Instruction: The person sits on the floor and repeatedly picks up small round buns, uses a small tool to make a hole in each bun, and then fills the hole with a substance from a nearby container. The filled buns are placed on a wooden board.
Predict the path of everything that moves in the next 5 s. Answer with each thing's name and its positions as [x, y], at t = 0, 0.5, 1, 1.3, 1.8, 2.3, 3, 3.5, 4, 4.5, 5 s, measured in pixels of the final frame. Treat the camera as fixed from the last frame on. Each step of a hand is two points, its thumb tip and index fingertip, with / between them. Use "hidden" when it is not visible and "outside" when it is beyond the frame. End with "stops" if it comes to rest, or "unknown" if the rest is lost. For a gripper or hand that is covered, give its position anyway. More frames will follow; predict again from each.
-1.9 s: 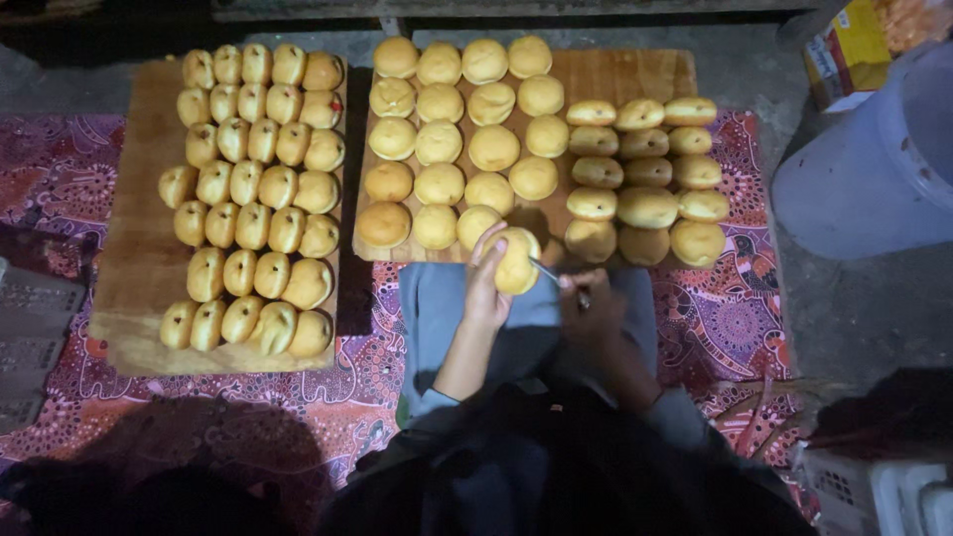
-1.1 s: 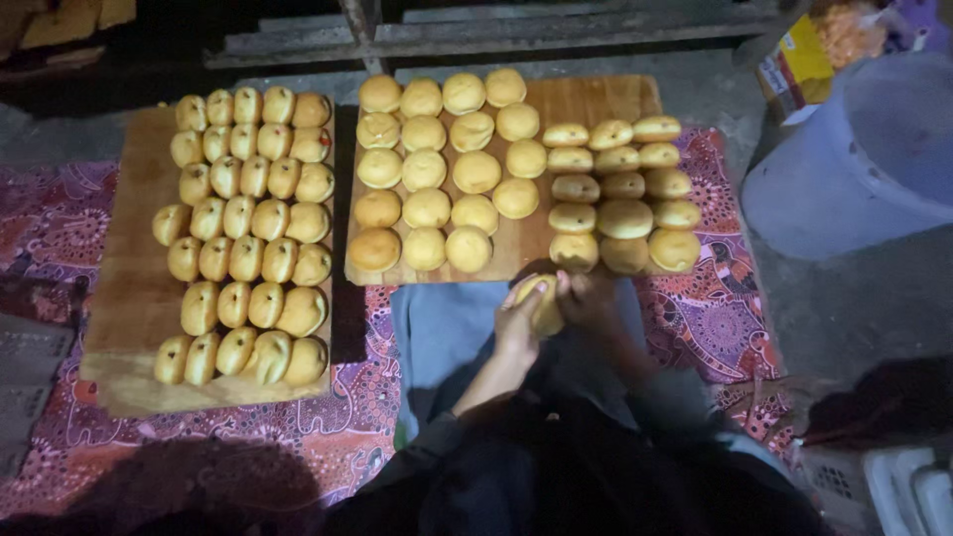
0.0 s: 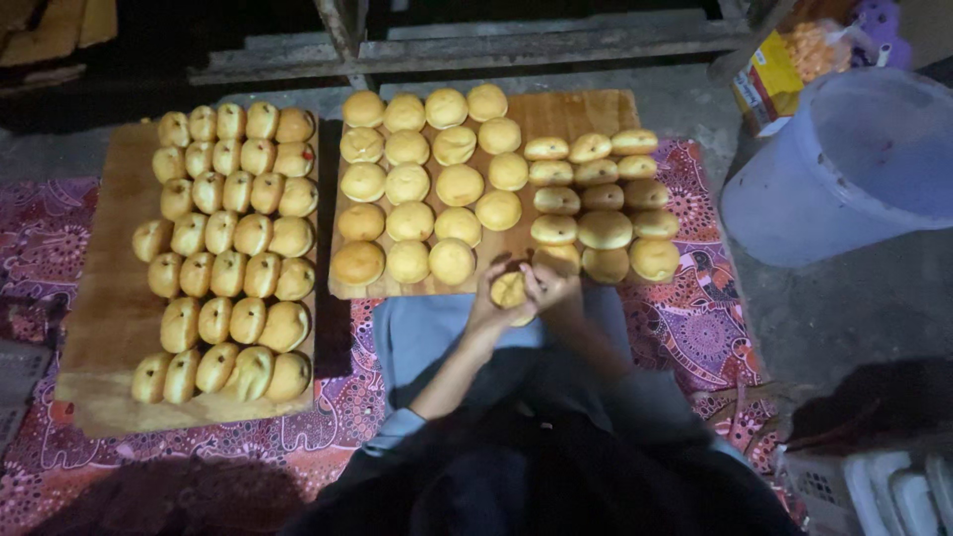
thin metal tool: hidden [698, 284] [668, 323] [664, 330] [591, 302] [566, 247] [551, 286] hidden hidden hidden hidden
round golden bun: [512, 293] [522, 253] [519, 260] [520, 257] [512, 261] stops
round golden bun: [499, 210] [499, 210] [499, 210] [499, 210] [509, 205] [516, 250] [507, 273] [534, 300] [535, 311] [529, 282] [521, 230]
left hand: [531, 307]/[508, 268] [509, 267]/[522, 239] [520, 285]/[529, 239] [532, 279]/[532, 242] [523, 226]/[496, 194] [516, 265]/[484, 223] [511, 260]/[509, 242] [534, 273]/[536, 266] [522, 285]/[529, 282] [535, 313]/[539, 265] [505, 241]/[530, 223]
right hand: [529, 282]/[523, 265] [681, 262]/[676, 275] [689, 300]/[692, 310] [684, 308]/[689, 319] [607, 284]/[615, 283] [581, 259]/[581, 251] [562, 278]/[569, 285] [551, 270]/[564, 285] [542, 281]/[551, 292] [561, 264]/[572, 279] [714, 300]/[705, 320]

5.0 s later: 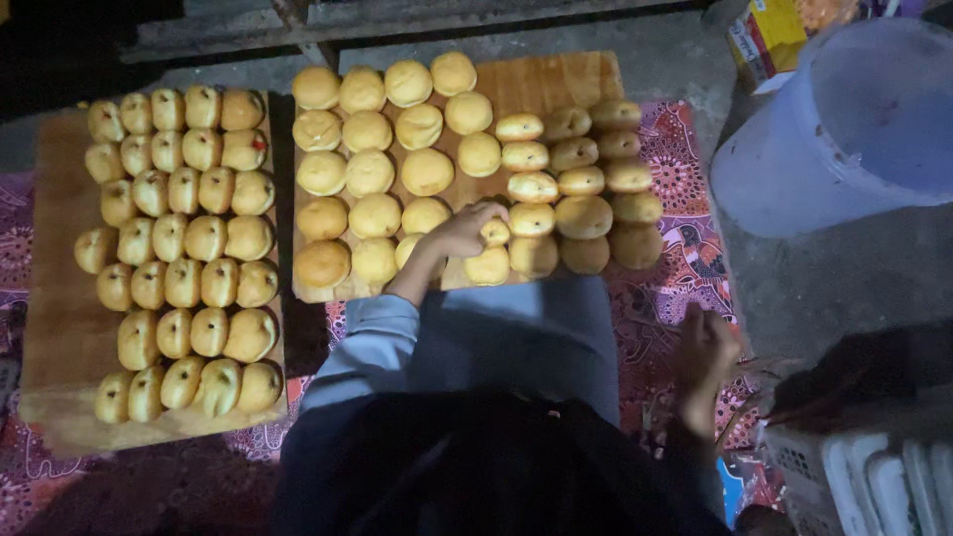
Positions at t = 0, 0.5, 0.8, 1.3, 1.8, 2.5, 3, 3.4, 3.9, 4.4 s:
thin metal tool: hidden hidden [547, 277] [490, 298] [514, 297] [596, 262] [647, 241] [628, 256] [609, 272] [512, 284]
round golden bun: [479, 153] [476, 160] [468, 197] [449, 287] [476, 303] [495, 292] [485, 192] stops
round golden bun: [468, 113] [468, 113] [468, 113] [468, 113] [468, 113] [468, 113] [468, 113] [474, 114] [480, 129] [464, 270]
left hand: [477, 241]/[502, 221] [481, 165]/[454, 137] [456, 196]/[442, 182] [447, 268]/[447, 247] [469, 269]/[481, 261] [494, 275]/[492, 259] [486, 214]/[499, 179] [478, 144]/[479, 138] [479, 134]/[457, 119] [431, 244]/[449, 228]
right hand: [695, 306]/[686, 326] [668, 307]/[660, 321] [579, 280]/[579, 275] [496, 296]/[510, 300] [509, 285]/[517, 289] [509, 263]/[515, 268] [681, 220]/[675, 233] [725, 296]/[713, 310] [627, 270]/[628, 268] [524, 294]/[532, 289]

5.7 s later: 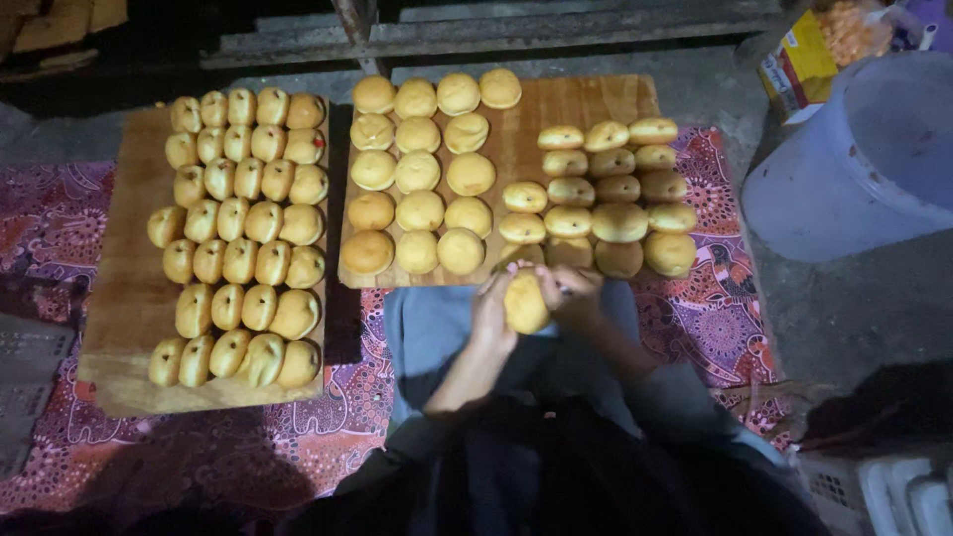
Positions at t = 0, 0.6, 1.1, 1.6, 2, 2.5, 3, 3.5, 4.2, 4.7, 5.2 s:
thin metal tool: hidden [622, 244] [632, 289] [640, 323] [584, 266] [562, 286] hidden hidden hidden hidden hidden
round golden bun: [526, 301] [530, 208] [540, 169] [526, 174] stops
round golden bun: [499, 88] [499, 88] [499, 88] [508, 94] [534, 151] [523, 260] [538, 324] [546, 307] [528, 280] [516, 141] [516, 133]
left hand: [511, 270]/[520, 264] [532, 236]/[538, 195] [525, 189]/[547, 163] [515, 103]/[492, 70] [517, 149]/[514, 133] [523, 249]/[522, 225] [551, 293]/[557, 285] [532, 283]/[535, 275] [553, 302]/[525, 257] [513, 161]/[517, 133] [501, 147]/[505, 119]
right hand: [541, 273]/[544, 283] [656, 222]/[651, 237] [722, 305]/[712, 321] [659, 303]/[658, 300] [599, 270]/[600, 265] [566, 287]/[579, 294] [557, 296]/[560, 303] [563, 281]/[577, 299] [546, 277]/[552, 278] [733, 264]/[720, 276] [741, 303]/[736, 314]

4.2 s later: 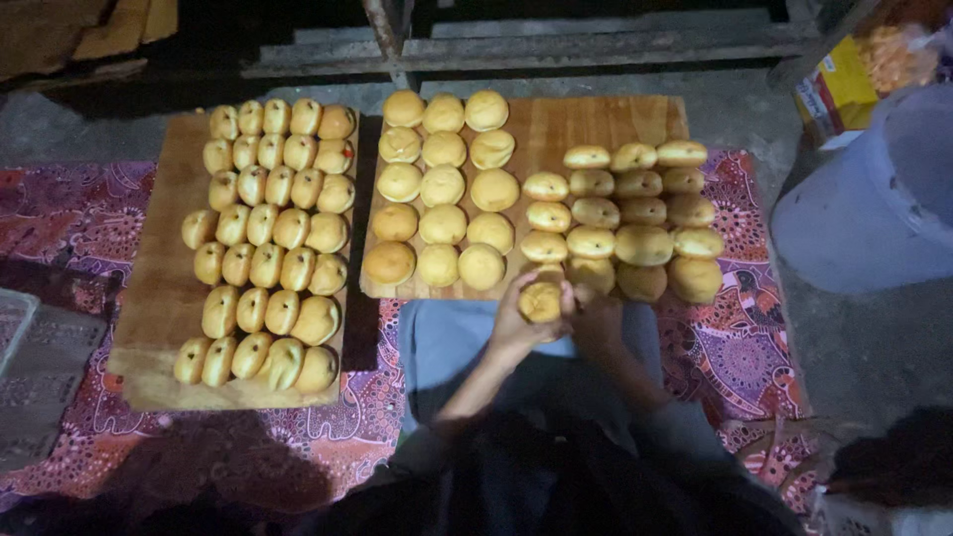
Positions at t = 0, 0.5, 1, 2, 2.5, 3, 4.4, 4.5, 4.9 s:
thin metal tool: hidden hidden hidden hidden [530, 295] [543, 362] hidden hidden hidden
round golden bun: [541, 301] [535, 163] [534, 156] [535, 172] stops
round golden bun: [481, 266] [481, 266] [481, 266] [413, 242] [457, 271] [506, 345] [510, 364] [514, 371] [516, 357]
left hand: [565, 323]/[539, 276] [531, 180]/[537, 153] [521, 165]/[525, 137] [392, 222]/[404, 213] [428, 247]/[445, 233] [511, 326]/[514, 309] [509, 332]/[517, 329] [510, 337]/[517, 334] [503, 330]/[510, 328]
right hand: [559, 297]/[565, 298] [750, 294]/[736, 305] [758, 332]/[753, 343] [642, 196]/[640, 206] [554, 309]/[557, 302] [555, 353]/[563, 367] [526, 333]/[528, 339] [528, 337]/[528, 345] [529, 324]/[538, 337]

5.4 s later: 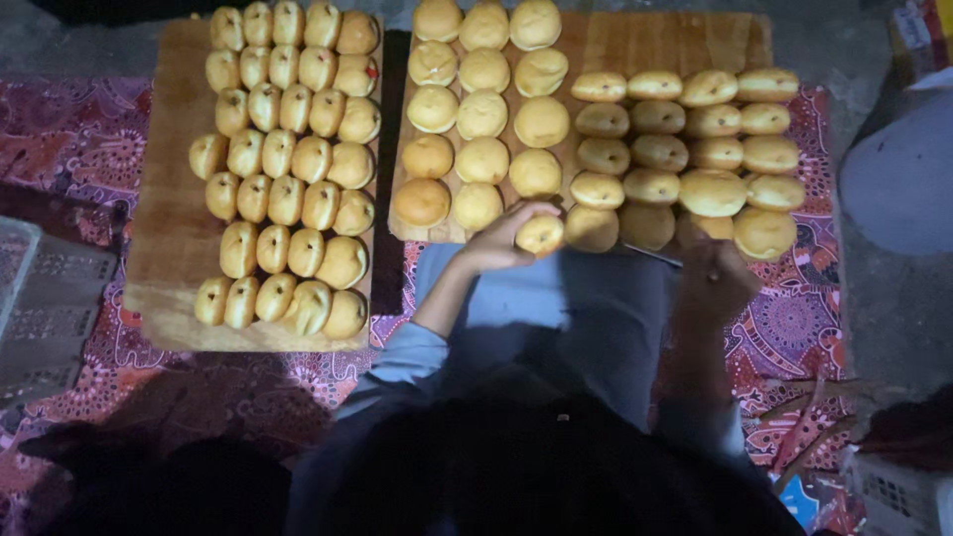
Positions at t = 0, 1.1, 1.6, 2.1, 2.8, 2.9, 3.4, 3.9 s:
thin metal tool: [663, 258] hidden [570, 275] hidden hidden hidden hidden hidden
round golden bun: [535, 173] [559, 160] [507, 250] [528, 289] [550, 289] [544, 294] [546, 298] [537, 275]
left hand: [532, 260]/[555, 215] [573, 175]/[544, 134] [475, 236]/[492, 216] [540, 275]/[537, 255] [530, 264]/[539, 258] [520, 263]/[537, 260] [521, 272]/[532, 265] [557, 285]/[543, 250]
right hand: [705, 234]/[704, 258] [866, 241]/[868, 236] [584, 285]/[586, 281] [568, 279]/[571, 290] [572, 260]/[582, 277] [568, 265]/[574, 279] [566, 262]/[577, 282] [560, 254]/[569, 270]

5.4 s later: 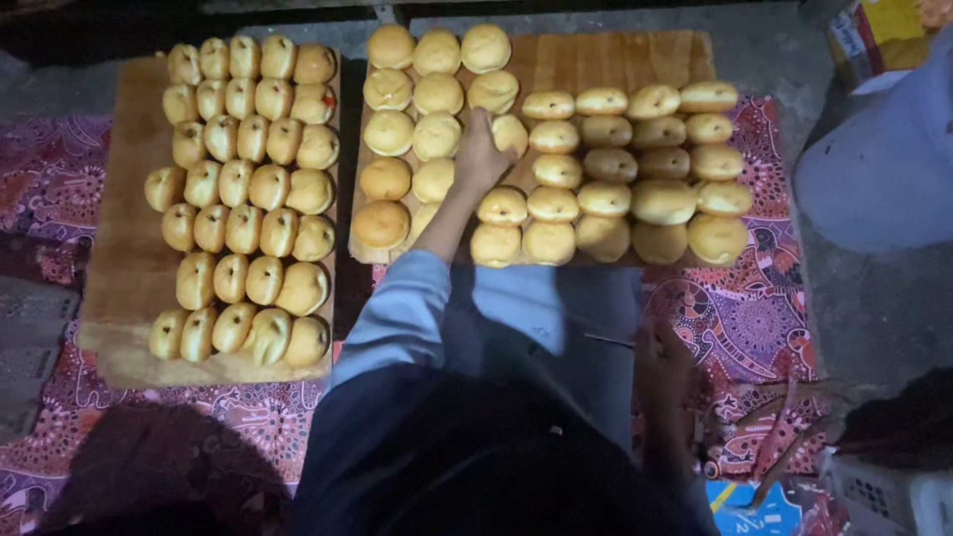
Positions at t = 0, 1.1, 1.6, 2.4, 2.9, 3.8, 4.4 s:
thin metal tool: [618, 342] hidden [564, 289] hidden hidden [649, 377] [630, 341]
round golden bun: [505, 137] [514, 296] [522, 293] [523, 305] [533, 284] [516, 180] [508, 177]
left hand: [517, 146]/[491, 117] [531, 283]/[535, 260] [518, 268]/[518, 255] [514, 279]/[522, 270] [552, 321]/[532, 251] [493, 189]/[532, 174] [509, 103]/[489, 72]
right hand: [644, 327]/[642, 329] [547, 285]/[555, 293] [549, 278]/[556, 281] [548, 275]/[551, 295] [555, 264]/[573, 281] [680, 364]/[676, 374] [661, 326]/[656, 340]

